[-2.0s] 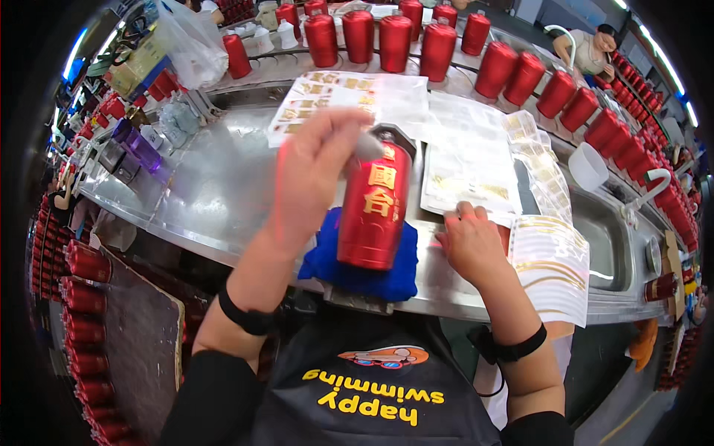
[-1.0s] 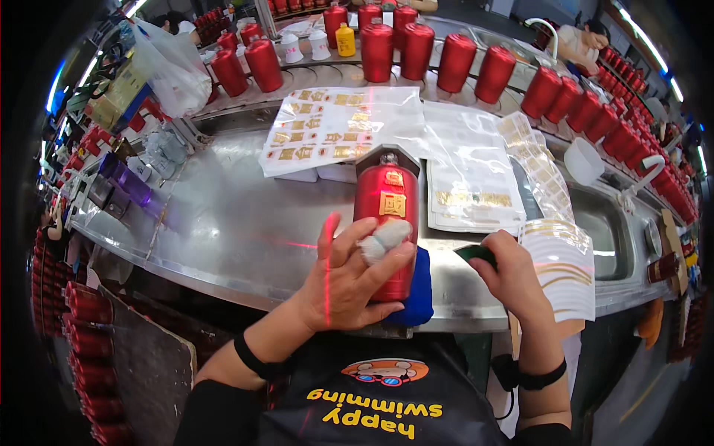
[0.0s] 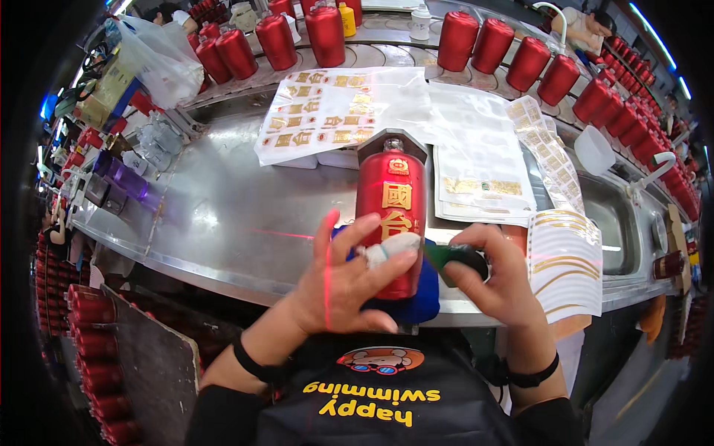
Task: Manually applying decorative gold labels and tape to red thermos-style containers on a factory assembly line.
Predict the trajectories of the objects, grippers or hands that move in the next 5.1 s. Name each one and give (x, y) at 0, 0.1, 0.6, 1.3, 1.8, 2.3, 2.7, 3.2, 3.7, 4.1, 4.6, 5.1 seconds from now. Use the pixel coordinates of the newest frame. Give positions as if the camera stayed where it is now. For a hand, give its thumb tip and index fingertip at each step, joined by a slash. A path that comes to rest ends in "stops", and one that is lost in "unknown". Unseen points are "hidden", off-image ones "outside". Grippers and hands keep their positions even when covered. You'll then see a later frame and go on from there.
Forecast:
dark green scraper: (455, 260) (474, 250) hidden hidden hidden hidden hidden hidden hidden hidden hidden hidden
gold dragon label with green seal: (482, 186) (482, 186) (481, 173) (497, 138) (498, 130) (481, 92) (419, 227) (405, 256) stops
left hand: (403, 314)/(402, 238) (403, 280)/(411, 211) (388, 196)/(387, 145) (385, 223)/(378, 163) (388, 224)/(379, 164) (392, 157)/(374, 88) (377, 251)/(375, 248) (373, 258)/(358, 264) (370, 256)/(353, 263) (369, 258)/(353, 262) (365, 256)/(351, 255) (378, 275)/(349, 217)
right hand: (456, 269)/(457, 249) (470, 258)/(469, 234) (525, 182)/(509, 173) (491, 105)/(492, 94) (499, 98)/(500, 97) (496, 70)/(503, 66) (480, 225)/(496, 224) (458, 261)/(464, 266) (456, 261)/(463, 265) (453, 262)/(459, 265) (452, 263)/(454, 259) (430, 300)/(411, 277)

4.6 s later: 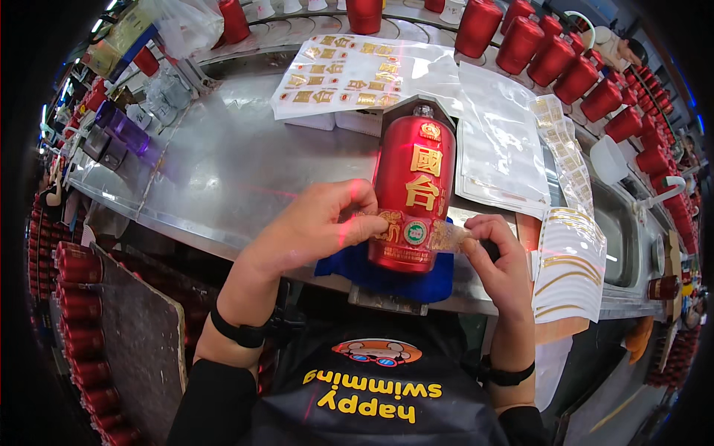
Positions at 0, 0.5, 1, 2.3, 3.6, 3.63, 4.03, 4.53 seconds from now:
dark green scraper: hidden hidden hidden hidden (440, 239) (450, 233) (443, 177) (467, 106)
gold dragon label with green seal: (416, 232) (415, 230) (422, 232) (424, 228) (396, 227) (400, 227) (399, 228) (409, 234)
left hand: (381, 226)/(365, 224) (393, 249)/(367, 183) (391, 258)/(373, 176) (402, 269)/(395, 207) (401, 270)/(369, 184) (399, 269)/(368, 185) (398, 267)/(363, 183) (404, 287)/(401, 186)
right hand: (468, 246)/(470, 241) (441, 282)/(429, 253) (433, 277)/(433, 236) (440, 273)/(437, 232) (456, 218)/(455, 216) (450, 219)/(449, 216) (432, 176)/(441, 165) (458, 104)/(469, 92)

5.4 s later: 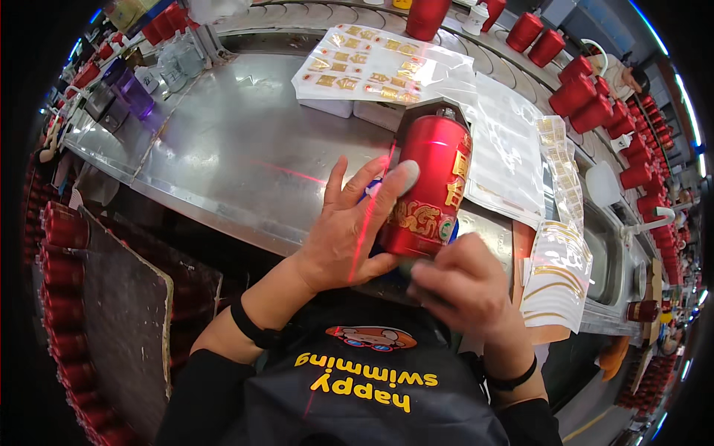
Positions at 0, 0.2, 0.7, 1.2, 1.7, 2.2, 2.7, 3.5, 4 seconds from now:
dark green scraper: (422, 279) (418, 280) (447, 285) hidden hidden hidden (622, 239) hidden hidden
gold dragon label with green seal: (430, 222) (426, 218) (414, 216) (412, 230) (414, 244) (413, 228) (406, 214) (421, 215) (421, 215)
white backing sheet: (508, 151) (508, 151) (508, 151) (508, 151) (508, 129) (530, 172) (627, 195) hidden hidden
sheet of curved gold strips: (557, 279) (557, 279) (557, 279) (557, 279) (557, 279) (557, 279) (557, 279) (547, 279) (576, 291)
left hand: (402, 255)/(409, 174) (406, 253)/(410, 168) (395, 251)/(378, 176) (394, 248)/(376, 179) (395, 250)/(382, 181) (395, 244)/(381, 175) (396, 244)/(373, 173) (408, 249)/(388, 170) (539, 262)/(525, 239)
right hand: (419, 287)/(419, 272) (417, 289)/(418, 272) (444, 281)/(446, 260) (515, 115)/(507, 107) (511, 97)/(509, 95) (525, 159)/(522, 141) (638, 214)/(637, 209) (591, 283)/(588, 277) (599, 299)/(599, 288)

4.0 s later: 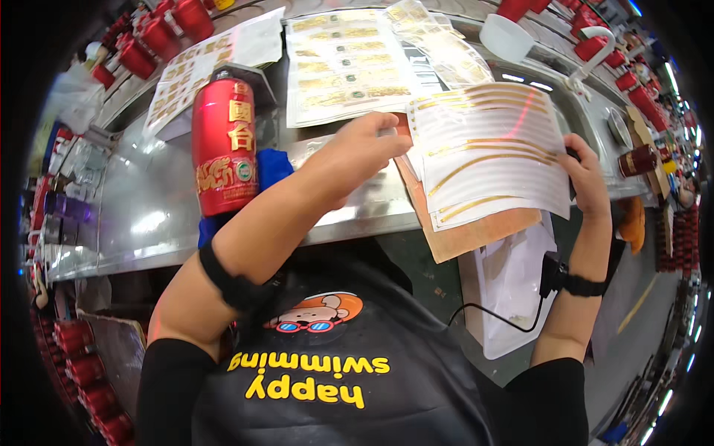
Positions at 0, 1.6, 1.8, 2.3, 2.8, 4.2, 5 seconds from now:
sheet of curved gold strips: (489, 154) (479, 173) (476, 169) (482, 169) (478, 163) stops
thin gold strip: (485, 159) (485, 159) (485, 159) (469, 177) (387, 159) (157, 211) (159, 214)
left hand: (409, 143)/(398, 130) (426, 170)/(418, 143) (431, 169)/(430, 145) (438, 203)/(424, 155) (386, 204)/(404, 142) (244, 213)/(205, 162) (228, 204)/(206, 161)
right hand: (561, 159)/(554, 146) (502, 198)/(490, 180) (502, 195)/(490, 174) (477, 210)/(461, 190) (413, 208)/(413, 195) (271, 198)/(280, 194) (263, 199)/(276, 197)

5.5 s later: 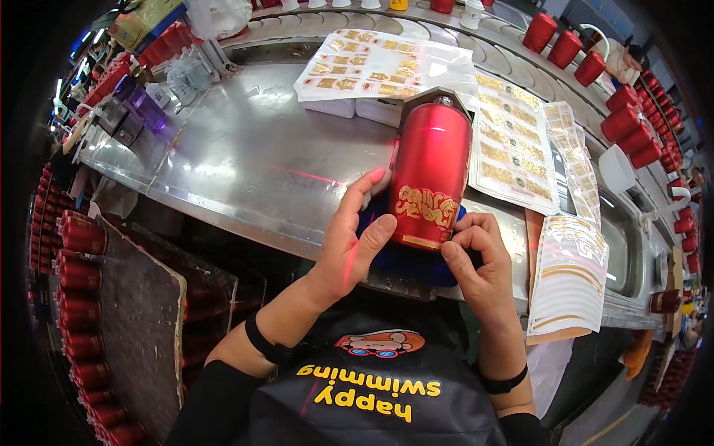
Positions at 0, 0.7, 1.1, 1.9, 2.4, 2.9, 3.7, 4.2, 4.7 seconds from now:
gold dragon label with green seal: (427, 206) (425, 207) (422, 207) (421, 206) (426, 209) (417, 208) (411, 205) stops
thin gold strip: (422, 242) (433, 244) (444, 249) (443, 249) (442, 248) (442, 248) (444, 248) (438, 248) (437, 248)
left hand: (399, 225)/(385, 174) (398, 260)/(406, 254) (397, 271)/(414, 277) (391, 263)/(405, 262) (390, 262)/(407, 260) (392, 262)/(410, 262) (393, 264)/(411, 269) (391, 263)/(408, 259) (387, 264)/(406, 262)
right hand: (442, 249)/(453, 251) (448, 247)/(452, 250) (455, 261)/(464, 258) (472, 262)/(479, 269) (471, 249)/(469, 261) (466, 257)/(475, 264) (462, 256)/(472, 261) (461, 253)/(469, 259) (461, 249)/(463, 257)

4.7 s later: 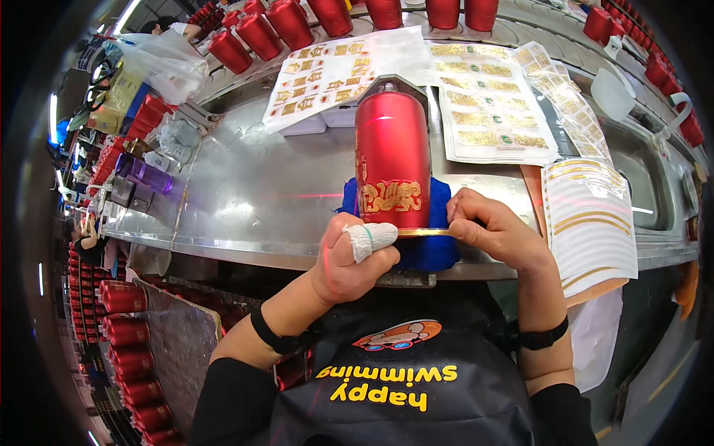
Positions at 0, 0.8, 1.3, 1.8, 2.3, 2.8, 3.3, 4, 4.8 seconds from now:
dark green scraper: hidden hidden hidden hidden hidden hidden hidden (453, 232) (452, 259)
gold dragon label with green seal: (389, 196) (387, 195) (373, 194) (368, 194) (391, 194) (417, 195) (419, 195) (418, 194) (411, 195)
thin gold strip: (423, 232) (433, 231) (424, 231) (430, 230) (415, 231) (397, 231) stops
left hand: (383, 259)/(397, 253) (389, 255)/(408, 257) (389, 253)/(401, 253) (395, 255)/(410, 257) (396, 261)/(420, 261) (391, 237)/(379, 192) (392, 241)/(385, 210) (392, 244)/(379, 185) (397, 231)/(365, 169)
right hand: (450, 227)/(459, 234) (447, 235)/(464, 234) (442, 234)/(460, 232) (440, 230)/(458, 233) (435, 227)/(454, 231) (436, 228)/(453, 230) (449, 224)/(449, 215) (452, 212)/(449, 197) (451, 242)/(445, 229)

